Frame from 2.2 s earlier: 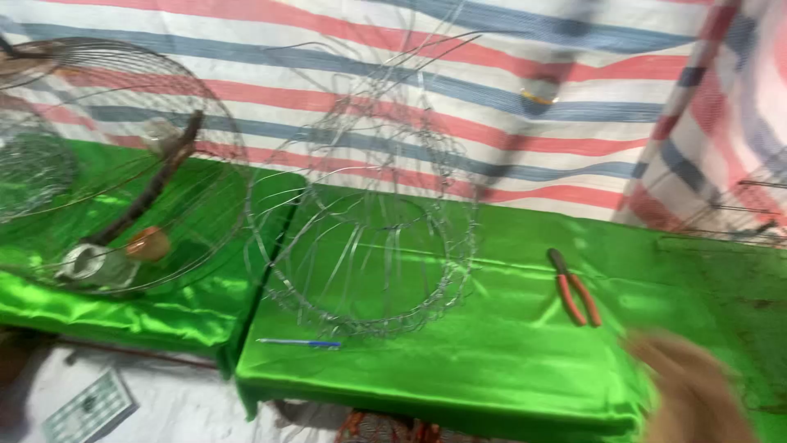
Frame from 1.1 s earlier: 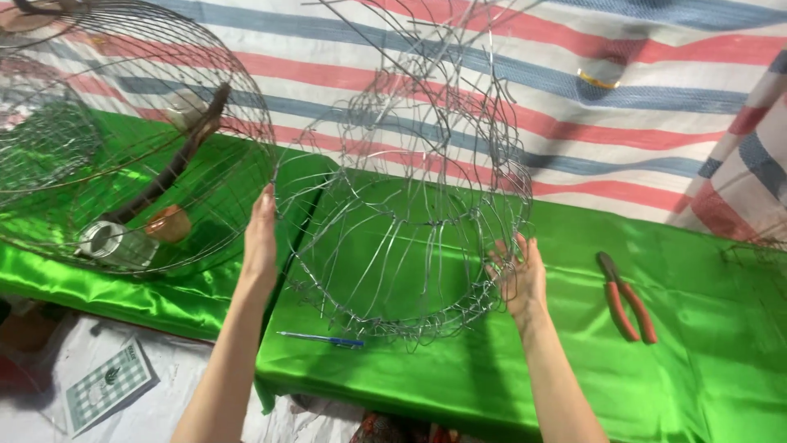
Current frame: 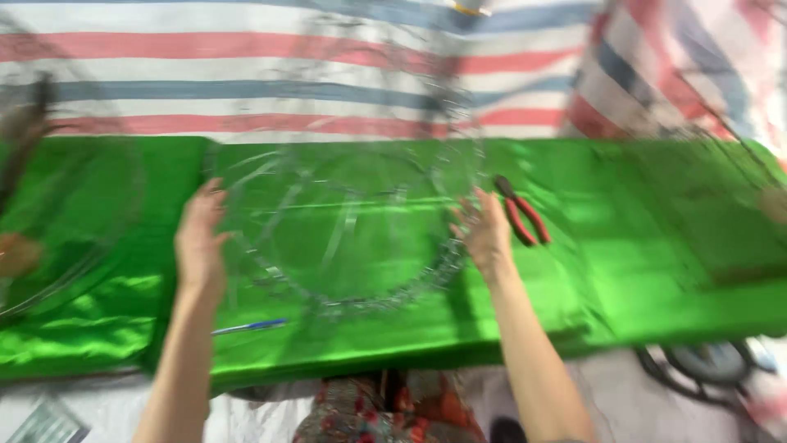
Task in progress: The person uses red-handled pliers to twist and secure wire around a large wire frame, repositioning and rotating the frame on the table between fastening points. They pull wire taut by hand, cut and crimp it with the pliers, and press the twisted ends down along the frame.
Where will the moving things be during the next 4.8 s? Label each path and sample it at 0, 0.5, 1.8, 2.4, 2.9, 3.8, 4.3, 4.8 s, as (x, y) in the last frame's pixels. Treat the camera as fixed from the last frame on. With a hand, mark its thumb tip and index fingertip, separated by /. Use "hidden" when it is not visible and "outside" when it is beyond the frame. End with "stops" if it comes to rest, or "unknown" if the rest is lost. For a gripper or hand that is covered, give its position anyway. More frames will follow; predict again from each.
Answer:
large silver wire frame: (350, 160) (345, 161) (342, 163) (346, 166) stops
left hand: (205, 202)/(212, 183) (189, 223)/(227, 216) (202, 230)/(244, 233) (227, 239)/(243, 233) (265, 258)/(259, 241) (268, 262)/(265, 245) stops
right hand: (495, 194)/(479, 189) (497, 212)/(466, 204) (499, 215)/(462, 209) (497, 215)/(463, 210) (509, 203)/(477, 199) (500, 223)/(475, 217) (494, 223)/(486, 233) (498, 219)/(479, 218)

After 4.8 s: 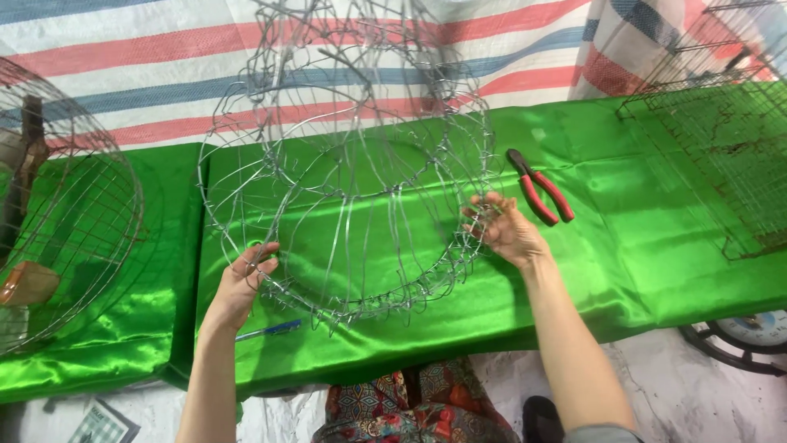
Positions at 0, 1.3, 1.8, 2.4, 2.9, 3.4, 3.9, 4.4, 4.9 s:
large silver wire frame: (349, 160) (369, 156) (363, 160) (363, 160) (363, 160) (363, 160) (363, 160) (363, 160) (377, 155)
left hand: (279, 264)/(275, 245) (237, 259)/(233, 234) (176, 236)/(174, 215) (168, 245)/(170, 226) (181, 239)/(185, 221) (215, 250)/(218, 234) (226, 244)/(227, 230) (197, 217)/(206, 201) (232, 191)/(242, 175)
right hand: (514, 195)/(493, 196) (531, 220)/(513, 213) (535, 157)/(520, 158) (531, 165)/(521, 150) (498, 149)/(496, 123) (507, 145)/(497, 133) (506, 147)/(501, 140) (496, 145)/(503, 129) (514, 188)/(510, 183)

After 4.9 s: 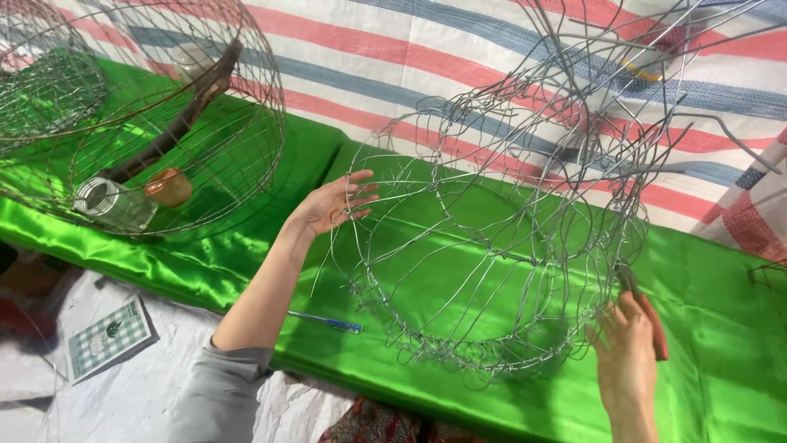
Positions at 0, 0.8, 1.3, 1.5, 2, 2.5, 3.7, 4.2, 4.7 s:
large silver wire frame: (510, 215) (505, 213) (504, 215) (505, 214) (531, 199) (552, 191) (537, 195) (534, 197) (528, 196)
left hand: (359, 186)/(371, 175) (354, 180)/(363, 180) (356, 178)/(366, 179) (356, 177)/(368, 180) (355, 180)/(367, 183) (383, 245)/(395, 241) (392, 260)/(403, 250) stops
right hand: (636, 308)/(625, 298) (609, 311)/(595, 288) (603, 316)/(592, 293) (601, 318)/(590, 293) (642, 271)/(624, 253) (640, 210)/(615, 199) (725, 316)/(710, 302) (431, 335)/(441, 296) (412, 272)/(406, 249)

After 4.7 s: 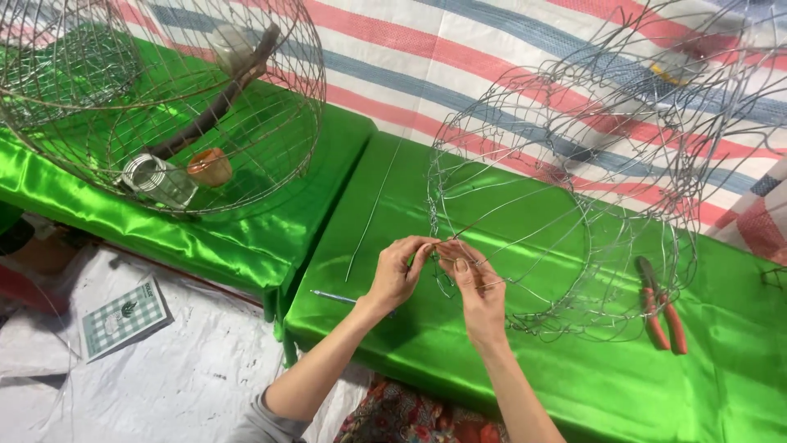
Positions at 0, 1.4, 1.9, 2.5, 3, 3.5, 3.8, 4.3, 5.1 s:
large silver wire frame: (575, 191) (580, 188) (580, 188) (576, 190) (570, 193) (577, 186) (569, 171) (559, 195) (559, 195)
left hand: (430, 246)/(439, 245) (409, 243)/(415, 228) (401, 182)/(401, 174) (485, 96)/(477, 101) (483, 103)/(457, 103) (487, 97)/(476, 99) (482, 81)/(478, 96) (459, 72)/(449, 81) (419, 252)/(432, 258)
right hand: (458, 260)/(451, 239) (502, 268)/(480, 239) (510, 339)/(505, 295) (710, 306)/(702, 290) (687, 301)/(658, 280) (682, 297)/(648, 279) (668, 304)/(638, 281) (716, 335)/(716, 310) (518, 326)/(517, 312)

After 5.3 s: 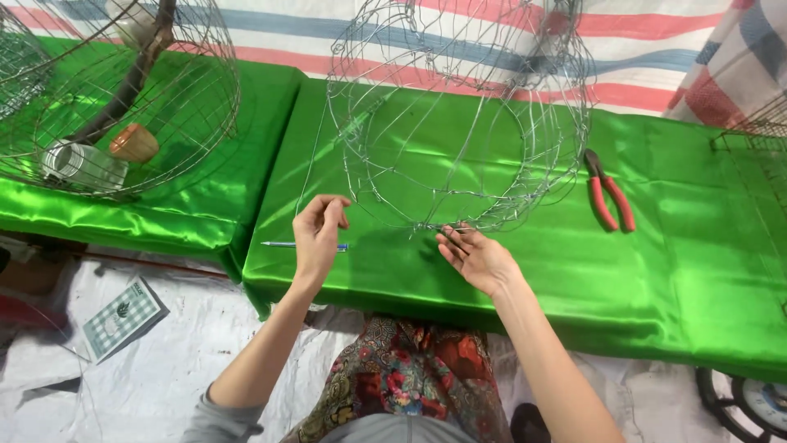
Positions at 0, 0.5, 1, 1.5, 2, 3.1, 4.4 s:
red-handled pliers: (606, 191) (606, 191) (606, 191) (606, 191) (606, 191) (602, 189) (528, 269)
long straight wire strand: (312, 154) (315, 142) (304, 140) (208, 183) hidden (262, 239) (353, 275)
left hand: (337, 202)/(349, 205) (298, 194)/(291, 190) (278, 195)/(274, 193) (55, 310)/(85, 294) (24, 363)/(52, 328) (403, 216)/(413, 209) (469, 230)/(481, 216)
right hand: (461, 237)/(462, 227) (460, 237)/(461, 228) (460, 240)/(461, 225) (462, 250)/(457, 238) (436, 287)/(421, 277) (597, 200)/(621, 194) (525, 298)/(527, 268)

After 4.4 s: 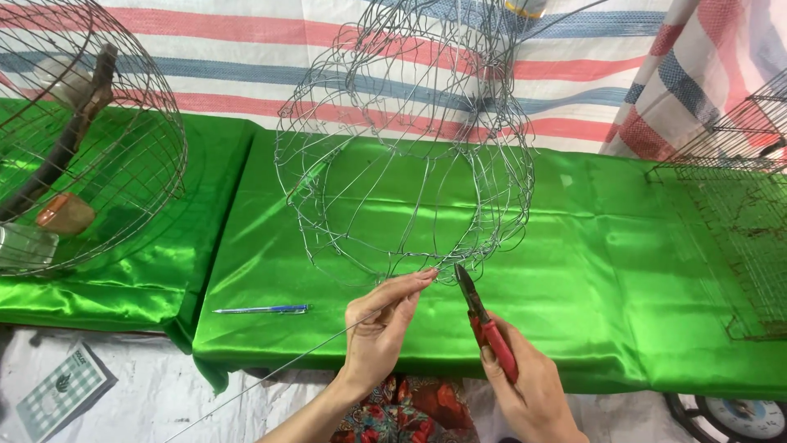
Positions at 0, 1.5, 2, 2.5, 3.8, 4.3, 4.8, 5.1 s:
red-handled pliers: (484, 322) (445, 308) (424, 339) (396, 329) (384, 330) (383, 324) stops
long straight wire strand: (301, 358) (296, 371) (146, 347) (142, 347) (128, 381) (143, 394) (171, 358) (178, 375)
left hand: (420, 296)/(430, 283) (380, 303)/(393, 288) (336, 285)/(344, 273) (322, 275)/(333, 265) (317, 297)/(328, 284) (308, 298)/(321, 287) (298, 295)/(316, 279) (289, 297)/(307, 283)
right hand: (484, 353)/(485, 319) (457, 337)/(471, 303) (438, 368)/(410, 345) (417, 333)/(368, 330) (391, 341)/(371, 350) (392, 349)/(390, 328) (393, 346)/(399, 312) (406, 344)/(405, 301)

